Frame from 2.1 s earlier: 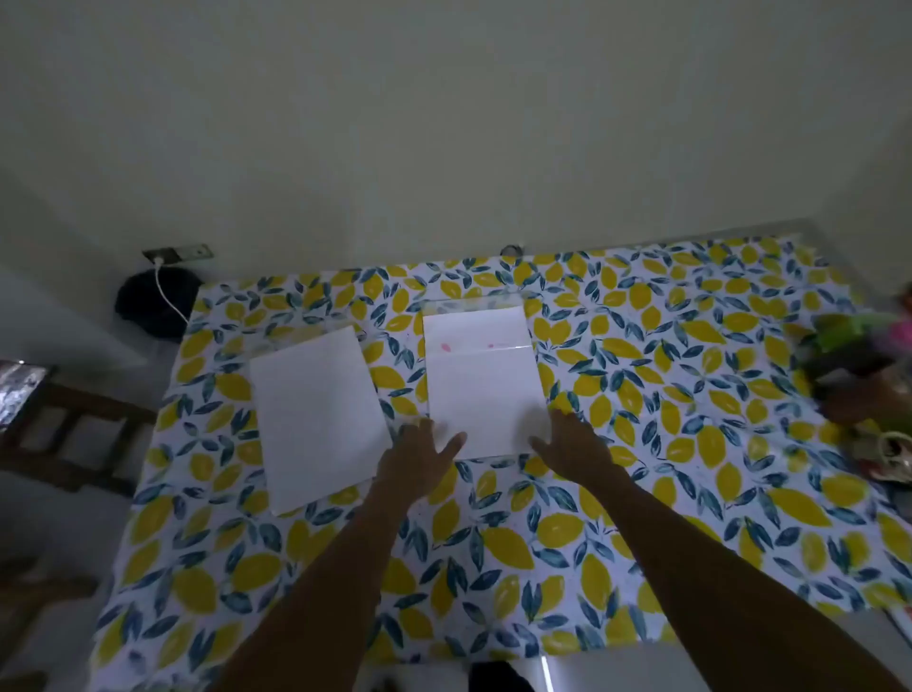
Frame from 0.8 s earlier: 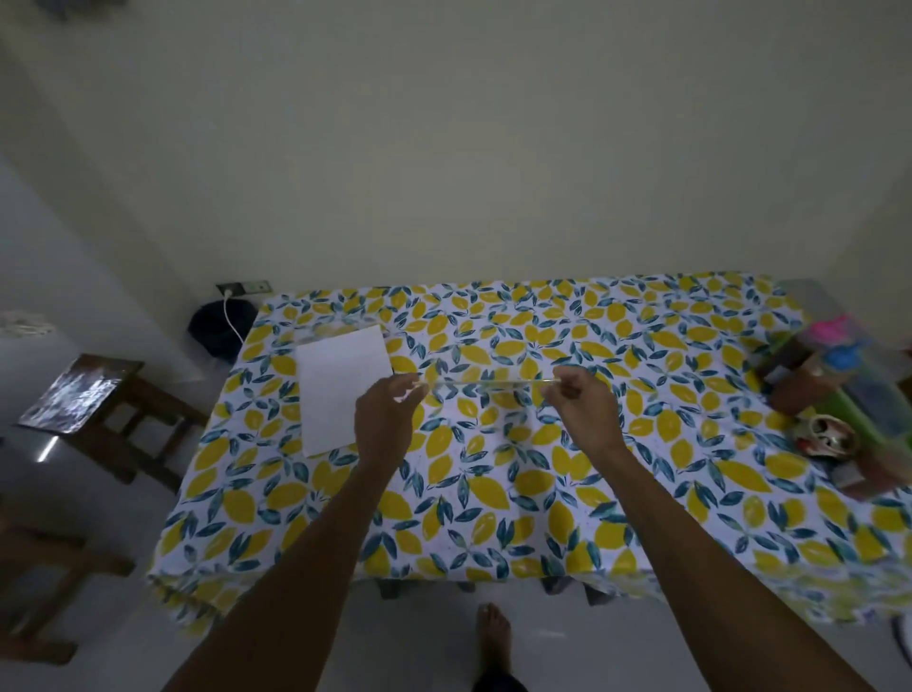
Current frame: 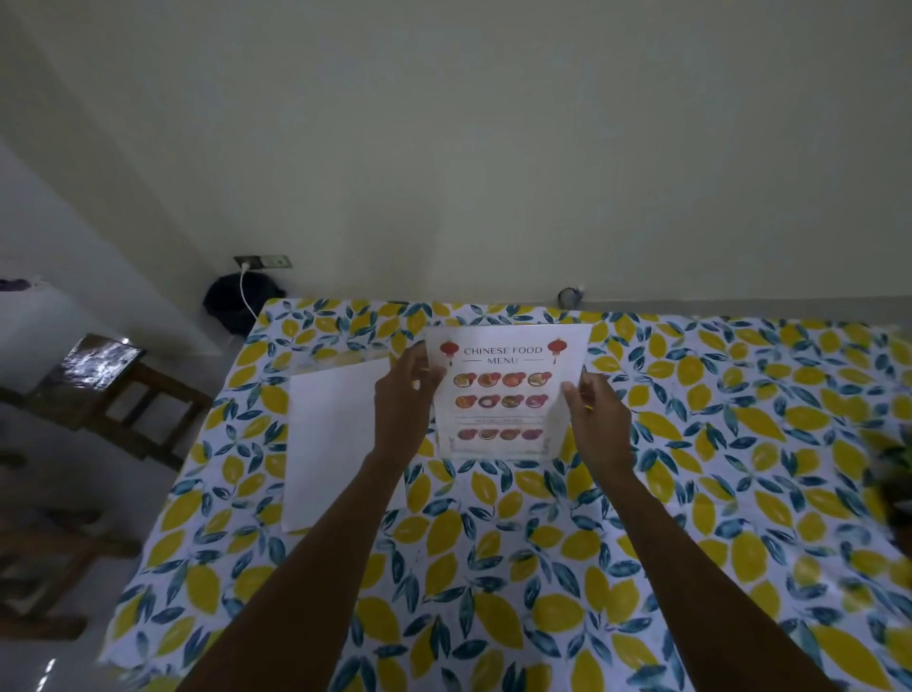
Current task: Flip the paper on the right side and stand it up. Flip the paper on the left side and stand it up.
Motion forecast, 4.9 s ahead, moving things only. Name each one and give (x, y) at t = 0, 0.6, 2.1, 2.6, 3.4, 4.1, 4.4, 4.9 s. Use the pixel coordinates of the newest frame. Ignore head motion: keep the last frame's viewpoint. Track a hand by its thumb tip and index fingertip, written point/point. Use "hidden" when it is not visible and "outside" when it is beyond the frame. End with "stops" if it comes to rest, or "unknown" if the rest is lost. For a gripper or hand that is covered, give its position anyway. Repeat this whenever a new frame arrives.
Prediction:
Thai food menu stand with dish photos: (333, 439) (333, 439) (335, 434) (321, 466) (290, 445) (333, 389) stops
left hand: (440, 368)/(435, 358) (442, 374)/(433, 374) (306, 468)/(282, 461) (266, 483)/(251, 473) (186, 439)/(214, 431) (273, 406)/(270, 408) stops
right hand: (569, 385)/(576, 400) (563, 393)/(568, 399) (380, 479)/(397, 466) (369, 497)/(389, 481) (355, 449)/(371, 451) (390, 422)/(394, 425) stops

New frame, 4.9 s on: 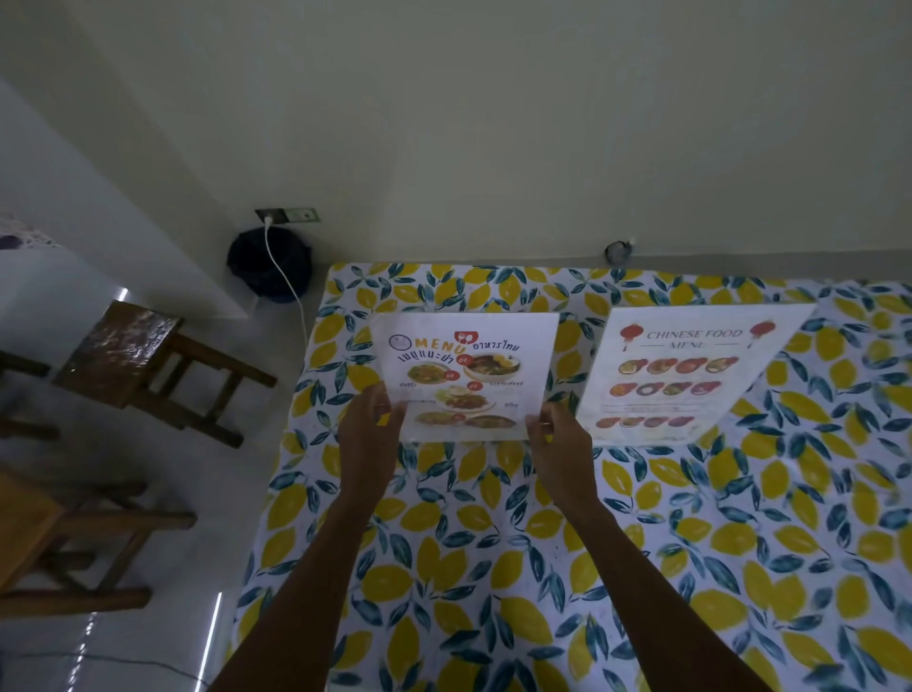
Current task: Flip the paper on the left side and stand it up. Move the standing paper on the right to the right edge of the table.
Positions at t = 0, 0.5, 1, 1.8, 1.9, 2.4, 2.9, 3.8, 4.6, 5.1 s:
Chinese food menu stand with red lanterns: (673, 378) (673, 378) (673, 378) (652, 376) (650, 376) (695, 395) outside outside outside outside
left hand: (404, 400)/(398, 399) (398, 420)/(378, 403) (490, 495)/(474, 468) (609, 410)/(578, 394) (602, 409)/(582, 408) (651, 437)/(640, 452) outside outside outside outside
right hand: (533, 416)/(535, 421) (547, 430)/(548, 411) (664, 502)/(671, 469) (732, 413)/(743, 413) (733, 409)/(739, 413) (790, 432)/(802, 438) outside outside outside outside

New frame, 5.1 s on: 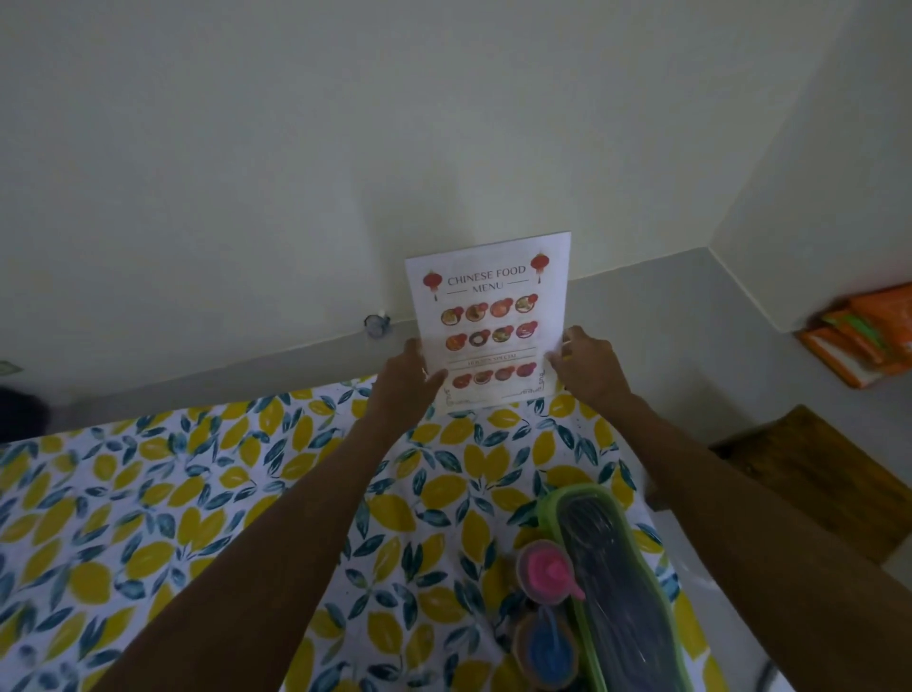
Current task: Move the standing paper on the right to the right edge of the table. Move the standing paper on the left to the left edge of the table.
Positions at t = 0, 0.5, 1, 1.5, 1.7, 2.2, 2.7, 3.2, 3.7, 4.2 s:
left hand: (446, 371)/(424, 352) (406, 411)/(383, 390) outside outside outside outside outside outside outside outside
right hand: (549, 352)/(562, 349) (509, 389)/(522, 376) outside/(111, 599) outside outside outside outside outside outside outside

